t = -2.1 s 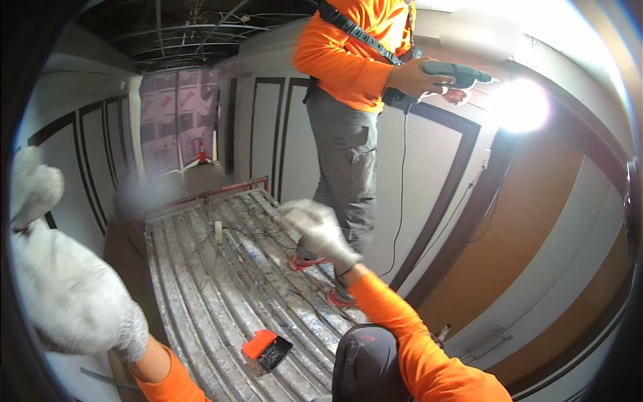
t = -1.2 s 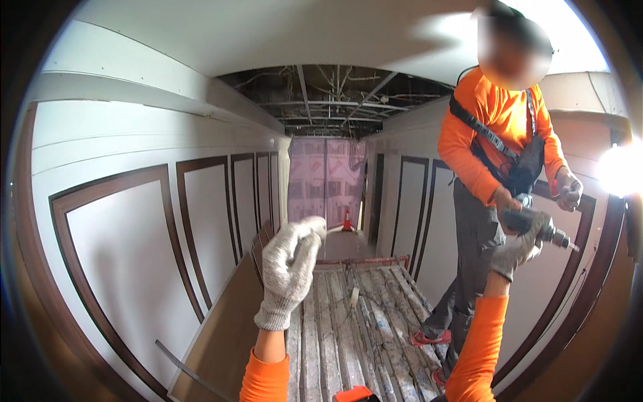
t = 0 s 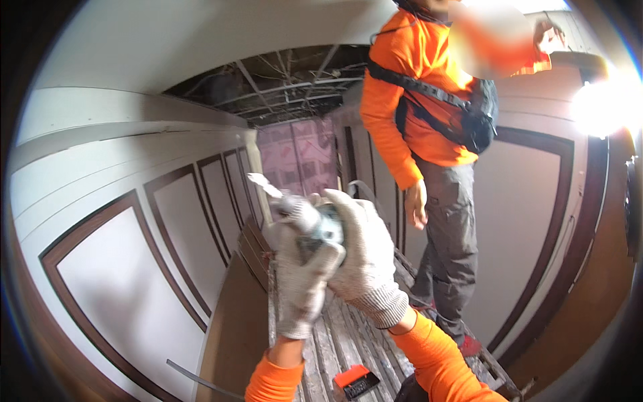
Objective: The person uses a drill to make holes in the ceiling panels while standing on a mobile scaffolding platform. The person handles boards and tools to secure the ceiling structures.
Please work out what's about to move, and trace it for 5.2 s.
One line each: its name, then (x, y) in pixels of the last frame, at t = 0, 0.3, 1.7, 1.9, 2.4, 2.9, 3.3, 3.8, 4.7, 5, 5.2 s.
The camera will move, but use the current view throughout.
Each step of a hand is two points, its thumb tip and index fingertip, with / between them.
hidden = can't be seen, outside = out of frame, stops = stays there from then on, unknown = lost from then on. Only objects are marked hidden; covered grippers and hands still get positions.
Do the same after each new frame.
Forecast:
teal corded electric drill: (320, 231) (292, 257) (199, 300) (175, 318) (189, 322) (203, 312) (209, 302) (208, 298) (224, 293) (262, 293) (267, 295)
small drywall screw: hidden hidden hidden hidden hidden hidden hidden hidden (404, 291) (344, 267) (332, 255)
left hand: (335, 243)/(312, 203) (262, 231)/(271, 219) (211, 260)/(221, 256) (194, 262)/(207, 260) (194, 251)/(206, 255) (194, 252)/(200, 261) (192, 245)/(208, 259) (204, 243)/(213, 255) (201, 240)/(231, 249) (253, 251)/(277, 259) (279, 260)/(293, 265)
right hand: (320, 245)/(334, 192) (297, 287)/(290, 217) (344, 327)/(347, 316) (367, 356)/(350, 372) (353, 401)/(351, 394) (345, 391)/(347, 389) (344, 392)/(346, 390) (352, 375)/(353, 373) (420, 291)/(415, 290) (350, 271)/(349, 269) (287, 215)/(292, 207)

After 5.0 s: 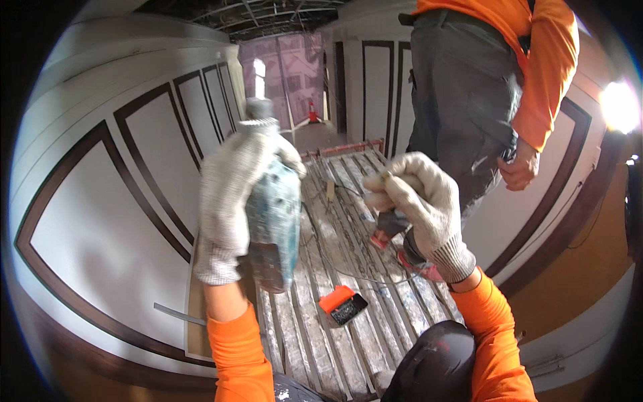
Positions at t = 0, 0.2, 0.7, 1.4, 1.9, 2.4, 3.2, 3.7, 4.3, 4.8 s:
teal corded electric drill: (271, 211) (293, 213) (315, 220) (320, 219) (323, 218) (321, 216) (315, 218) (242, 202) (169, 212) (150, 195)
small drywall screw: (383, 172) (372, 152) (333, 88) (348, 78) (353, 77) (346, 70) hidden hidden hidden hidden
left hand: (258, 135)/(292, 155) (304, 151)/(318, 162) (334, 165)/(337, 175) (346, 168)/(345, 168) (349, 165)/(346, 163) (352, 164)/(347, 161) (338, 163)/(338, 162) (194, 152)/(213, 139) (123, 178)/(147, 157) (113, 153)/(132, 150)
right hand: (393, 177)/(388, 175) (326, 74)/(329, 68) (341, 77)/(336, 71) (369, 87)/(339, 86) (375, 82)/(341, 79) (365, 78)/(335, 81) (341, 77)/(326, 91) (336, 256)/(329, 234) (391, 294)/(392, 289) (366, 300)/(370, 296)

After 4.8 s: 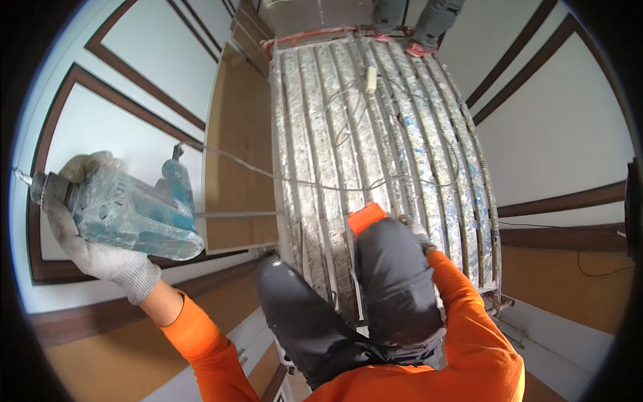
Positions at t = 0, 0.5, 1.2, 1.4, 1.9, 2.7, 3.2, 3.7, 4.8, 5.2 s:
teal corded electric drill: (131, 211) (110, 210) (86, 98) (69, 63) hidden hidden hidden hidden hidden hidden
black screw box with orange lid: (370, 221) (395, 227) (436, 229) hidden hidden hidden hidden hidden hidden hidden
left hand: (55, 211)/(78, 160) (51, 188)/(55, 159) (45, 99)/(50, 87) unknown
right hand: (396, 225)/(400, 217) (411, 232)/(412, 233) (387, 192)/(388, 186) (382, 163)/(384, 158) (415, 136)/(422, 133) unknown

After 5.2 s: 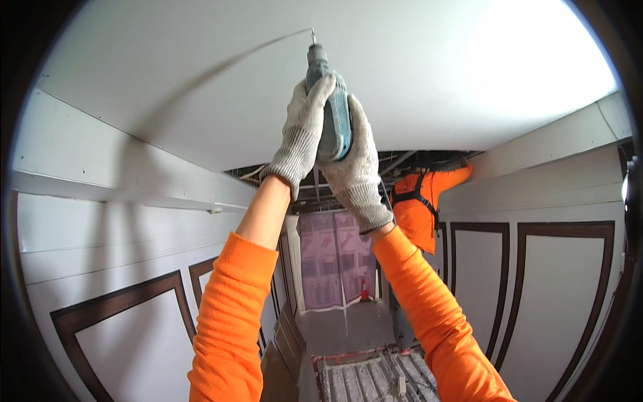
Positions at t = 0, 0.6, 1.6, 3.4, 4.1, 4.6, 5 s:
teal corded electric drill: (332, 111) (329, 108) (328, 107) (329, 102) (402, 209) (452, 239) (451, 242)
left hand: (333, 76)/(324, 82) (329, 71)/(321, 85) (329, 68)/(321, 81) (295, 35)/(303, 57) (284, 29)/(287, 33) (293, 28)/(282, 34) (298, 8)/(288, 23)
right hand: (314, 146)/(356, 98) (312, 145)/(354, 97) (309, 144)/(355, 95) (323, 140)/(354, 87) (389, 244)/(423, 198) (422, 278)/(457, 241) (421, 274)/(460, 237)

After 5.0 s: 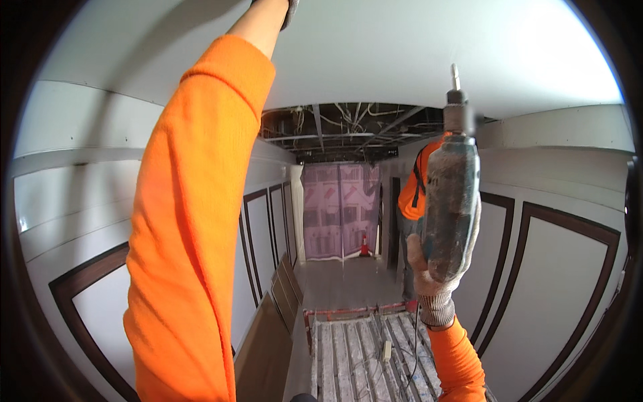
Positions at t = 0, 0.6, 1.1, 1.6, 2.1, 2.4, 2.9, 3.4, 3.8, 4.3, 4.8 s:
teal corded electric drill: (450, 206) (414, 188) (389, 192) (370, 238) (357, 236) (356, 239) (340, 253) (342, 244) (326, 156) (312, 77) (311, 56)
small drywall screw: hidden hidden (325, 79) hidden hidden hidden (291, 149) (299, 143) (294, 51) outside outside
left hand: outside outside (323, 79)/(333, 87) (334, 243)/(336, 244) (337, 268)/(344, 265) (319, 247)/(328, 246) (286, 149)/(300, 152) (296, 143)/(308, 150) (295, 54)/(299, 61) outside outside
right hand: (412, 238)/(460, 202) (399, 216)/(436, 173) (380, 230)/(415, 181) (352, 264)/(390, 230) (340, 270)/(377, 227) (341, 273)/(376, 229) (337, 282)/(363, 240) (342, 265)/(361, 228) (323, 189)/(353, 145) (304, 118)/(343, 65) (298, 96)/(342, 45)

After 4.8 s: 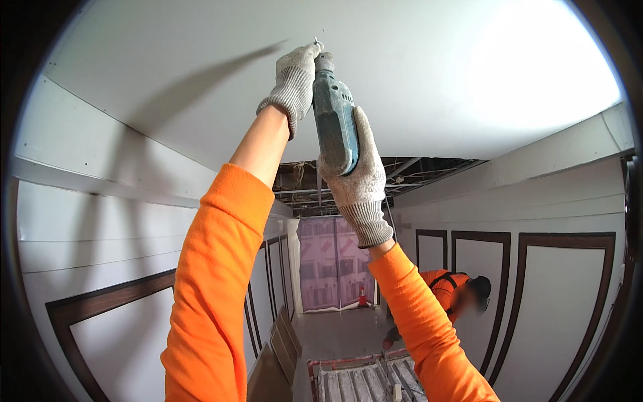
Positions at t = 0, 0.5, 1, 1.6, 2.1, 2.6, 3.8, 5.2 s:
teal corded electric drill: (335, 121) (329, 116) (330, 112) (330, 114) (329, 112) (328, 107) stops
left hand: (320, 45)/(324, 51) (315, 38)/(322, 45) (328, 53)/(333, 67) (340, 67)/(332, 79) (338, 63)/(333, 76) (338, 60)/(331, 74) (326, 42)/(332, 63) (326, 39)/(330, 63)
right hand: (322, 158)/(362, 112) (314, 150)/(357, 104) (316, 148)/(358, 98) (314, 149)/(354, 101) (314, 144)/(352, 96) (311, 144)/(350, 95) (307, 139)/(353, 91) (313, 142)/(349, 89)

